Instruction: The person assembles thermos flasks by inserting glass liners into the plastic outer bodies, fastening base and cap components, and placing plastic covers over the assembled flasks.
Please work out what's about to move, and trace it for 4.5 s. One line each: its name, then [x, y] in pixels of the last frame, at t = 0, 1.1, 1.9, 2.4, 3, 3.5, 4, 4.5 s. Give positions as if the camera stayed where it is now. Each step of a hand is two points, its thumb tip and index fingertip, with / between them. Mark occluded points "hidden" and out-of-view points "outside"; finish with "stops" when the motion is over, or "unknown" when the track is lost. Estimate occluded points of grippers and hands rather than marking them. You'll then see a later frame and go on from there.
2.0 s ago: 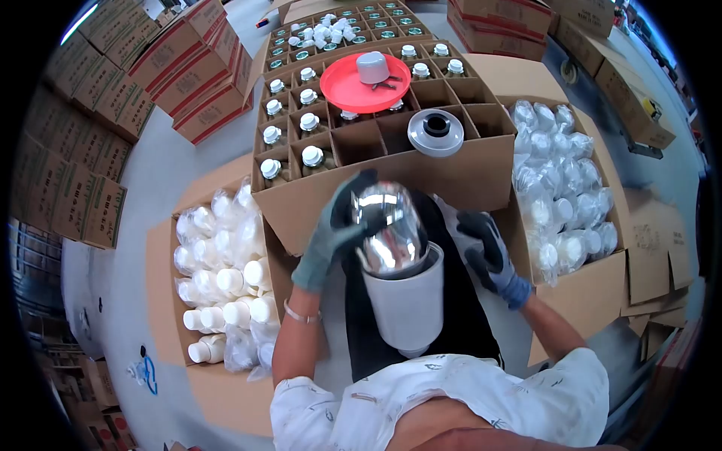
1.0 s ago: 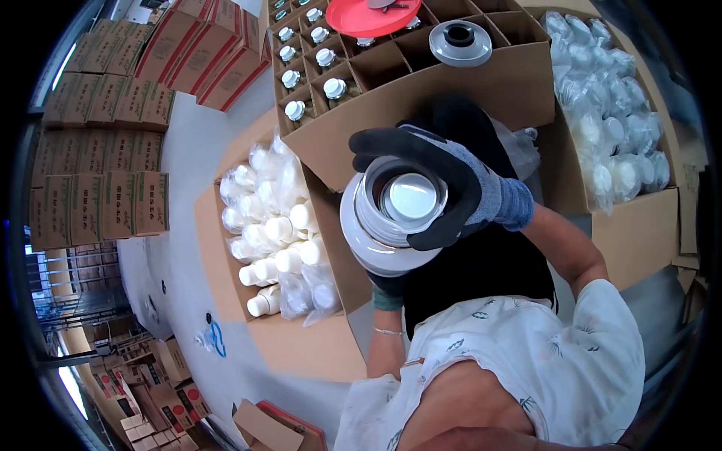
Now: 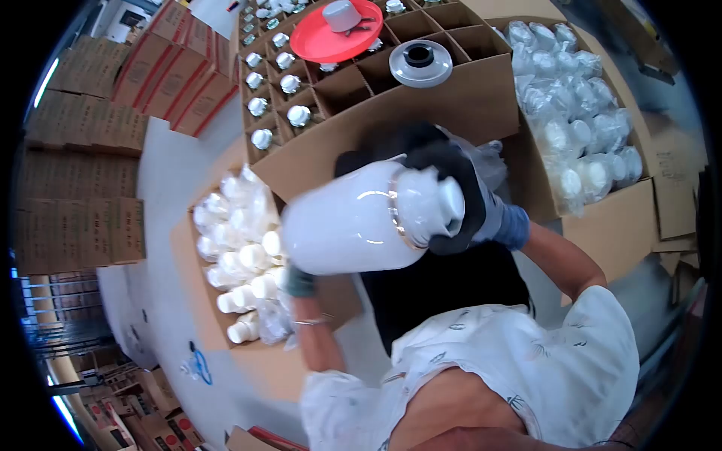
light grey thermos body with handle: [359, 219] [400, 253] [411, 260] [425, 272] [457, 263] [451, 249] [448, 251] [452, 229]
silver glass liner: [449, 203] [395, 234] hidden hidden hidden hidden hidden hidden
round grey base with black centre: [421, 62] [338, 104] [414, 210] [452, 234] [506, 224] [492, 206] [498, 198] [512, 185]
left hand: [312, 232]/[307, 210] [298, 120]/[321, 91] [404, 256]/[407, 210] [383, 229]/[382, 206] [399, 253]/[403, 232] [381, 225]/[386, 207] [392, 243]/[392, 220] [383, 215]/[387, 189]
right hand: [430, 245]/[419, 168] [367, 118]/[336, 91] [408, 167]/[391, 153] [438, 249]/[413, 208] [492, 228]/[474, 193] [468, 216]/[436, 178] [464, 192]/[441, 173] [481, 166]/[463, 139]

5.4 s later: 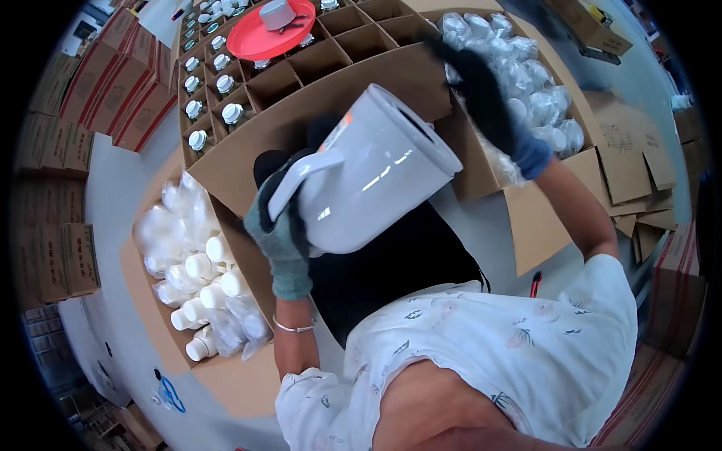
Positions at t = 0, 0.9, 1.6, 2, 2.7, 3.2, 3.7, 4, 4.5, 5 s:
light grey thermos body with handle: [370, 175] [362, 170] [278, 136] [235, 165] [180, 128] [168, 129] [349, 227] [367, 248] stops
round grey base with black centre: [415, 127] [413, 124] [339, 96] [205, 105] hidden hidden hidden hidden hidden hidden
light grey cup cap: [276, 14] [276, 14] [276, 14] [276, 14] [248, 12] [254, 83] [322, 156] [329, 185] stops
left hand: [286, 193]/[287, 173] [303, 166]/[305, 148] [219, 144]/[224, 119] [217, 182]/[219, 174] [193, 149]/[194, 138] [249, 140]/[233, 124] [310, 202]/[284, 170] [308, 256]/[284, 234] [271, 239]/[262, 223] [249, 200]/[241, 187]
right hand: [419, 115]/[398, 84] [436, 136]/[386, 68] [313, 72]/[296, 59] [206, 124]/[172, 108] [252, 25]/[233, 4] [245, 117]/[247, 63] [312, 146]/[307, 136] [345, 160]/[338, 148] [414, 145]/[412, 130] [550, 121]/[565, 121]

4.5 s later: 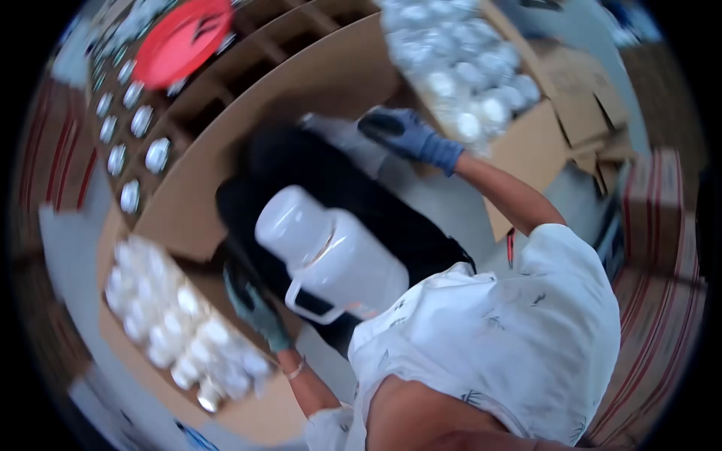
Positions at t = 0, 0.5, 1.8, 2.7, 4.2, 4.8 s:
light grey thermos body with handle: [352, 268] [352, 268] [352, 268] [352, 268] [210, 423] [224, 382]
light grey cup cap: [293, 223] [293, 223] [293, 223] [293, 223] [197, 431] [226, 392]
clear plastic bag: hidden [515, 82] [156, 90] [222, 181] [205, 428] [223, 385]
left hand: [248, 280]/[232, 266] [212, 250]/[197, 237] [194, 116]/[167, 104] [209, 201]/[204, 183] [223, 430]/[219, 428] [203, 389]/[202, 388]
right hand: [374, 136]/[366, 119] [496, 75]/[511, 72] unknown

